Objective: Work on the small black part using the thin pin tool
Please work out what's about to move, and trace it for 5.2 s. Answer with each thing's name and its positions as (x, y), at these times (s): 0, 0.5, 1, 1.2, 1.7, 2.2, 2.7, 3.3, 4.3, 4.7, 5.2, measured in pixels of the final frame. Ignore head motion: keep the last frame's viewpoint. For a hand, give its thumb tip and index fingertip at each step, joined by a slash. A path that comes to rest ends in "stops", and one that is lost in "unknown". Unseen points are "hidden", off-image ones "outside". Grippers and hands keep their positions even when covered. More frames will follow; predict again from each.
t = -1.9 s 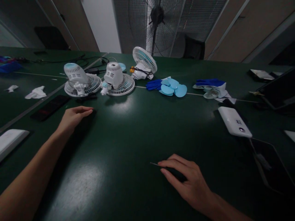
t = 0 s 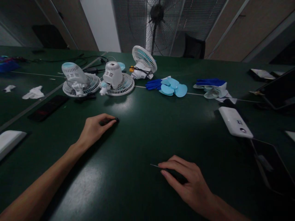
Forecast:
small black part with green circuit board: (116, 120) (146, 163) (148, 164) (148, 164) (146, 164) (145, 166) (111, 119) (94, 112) (95, 112) stops
left hand: (116, 122)/(115, 119) (149, 170)/(151, 165) (146, 168)/(151, 165) (147, 169)/(151, 165) (146, 169)/(151, 164) (148, 174)/(153, 168) (111, 122)/(114, 118) (91, 118)/(90, 113) (97, 114)/(95, 112) (96, 112)/(95, 110) (98, 112)/(96, 110)

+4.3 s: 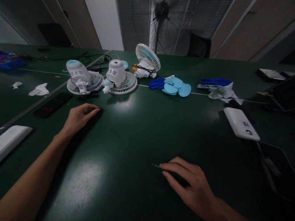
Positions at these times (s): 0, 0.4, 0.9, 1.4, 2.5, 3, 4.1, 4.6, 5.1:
small black part with green circuit board: (98, 110) (98, 109) (100, 109) (100, 109) (102, 107) (100, 107) (103, 107) (121, 116) (150, 161)
left hand: (100, 112)/(98, 109) (99, 110)/(98, 108) (100, 109)/(99, 107) (100, 109)/(98, 108) (101, 110)/(103, 109) (101, 109)/(100, 105) (102, 110)/(102, 108) (120, 121)/(120, 118) (147, 166)/(151, 162)

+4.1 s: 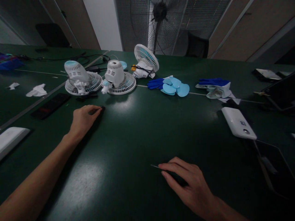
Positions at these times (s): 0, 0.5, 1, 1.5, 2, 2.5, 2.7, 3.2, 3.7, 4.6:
small black part with green circuit board: (101, 108) (120, 116) (149, 162) (149, 162) (148, 162) stops
thin pin tool with black handle: (170, 173) (171, 171) (174, 170) (171, 173) (170, 172) (165, 172) (165, 173) (158, 172) (158, 172) (165, 177)
left hand: (101, 111)/(101, 109) (119, 121)/(119, 118) (146, 166)/(150, 162) (147, 166)/(151, 162) (148, 166)/(151, 164) (150, 169)/(150, 164) (151, 170)/(153, 165) (152, 169)/(151, 171) (150, 170)/(151, 166) (150, 170)/(151, 165)
right hand: (166, 172)/(158, 168) (167, 172)/(159, 167) (170, 168)/(163, 164) (167, 170)/(159, 168) (164, 172)/(158, 167) (162, 171)/(158, 168) (161, 171)/(158, 170) (160, 171)/(157, 172) (160, 172)/(157, 174) (162, 173)/(158, 174)

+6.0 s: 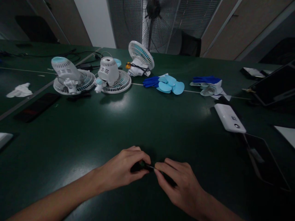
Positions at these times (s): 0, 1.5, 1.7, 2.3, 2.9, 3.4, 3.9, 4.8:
small black part with green circuit board: (144, 165) (93, 114) (93, 114) (93, 114) (93, 114) (95, 113) (95, 113) (141, 155)
thin pin tool with black handle: (163, 174) (172, 171) (172, 171) (172, 171) (171, 171) (171, 171) stops
left hand: (146, 173)/(150, 166) (82, 122)/(84, 116) (82, 121)/(82, 118) (76, 115)/(76, 111) (89, 115)/(87, 110) (94, 116)/(93, 111) (96, 115)/(94, 111) (143, 159)/(146, 154)
right hand: (159, 171)/(154, 170) (166, 169)/(161, 169) (166, 169)/(162, 170) (166, 169)/(161, 170) (166, 169)/(161, 169) (165, 169)/(161, 169) (165, 169)/(161, 169) (164, 169)/(157, 163)

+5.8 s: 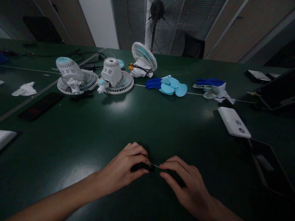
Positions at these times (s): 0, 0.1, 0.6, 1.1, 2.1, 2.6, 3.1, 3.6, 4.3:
small black part with green circuit board: (147, 166) (149, 166) (162, 164) (99, 118) stops
thin pin tool with black handle: (170, 173) (171, 170) (182, 163) stops
left hand: (147, 172)/(150, 168) (147, 172)/(151, 168) (157, 190)/(163, 185) (102, 123)/(104, 116) (86, 116)/(89, 113) (85, 116)/(85, 114) (93, 114)/(93, 111) (97, 116)/(98, 113) (98, 118)/(100, 115)
right hand: (163, 172)/(160, 170) (164, 170)/(161, 168) (175, 161)/(173, 159) (174, 162)/(172, 160) (172, 162)/(171, 160) stops

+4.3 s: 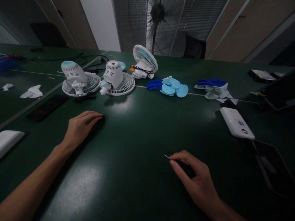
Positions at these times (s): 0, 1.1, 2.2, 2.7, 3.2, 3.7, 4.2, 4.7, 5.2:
small black part with green circuit board: (101, 117) (100, 118) (103, 117) (105, 116) (108, 115) (150, 167) (148, 168) (148, 167) (146, 168)
thin pin tool with black handle: (181, 164) (181, 164) (180, 164) (180, 164) (180, 164) (178, 167) (171, 175) (170, 174) (167, 176)
left hand: (101, 119)/(102, 116) (103, 117)/(100, 118) (103, 119)/(103, 115) (104, 122)/(107, 114) (106, 121)/(110, 113) (145, 172)/(156, 166) (142, 171)/(146, 171) (143, 170)/(147, 165) (146, 173)/(152, 167)
right hand: (173, 162)/(170, 161) (173, 163)/(171, 162) (172, 163)/(170, 162) (173, 162)/(170, 161) (173, 163)/(170, 163) (171, 165)/(168, 166) (166, 174)/(161, 174) (163, 174)/(159, 172) (160, 176)/(156, 172)

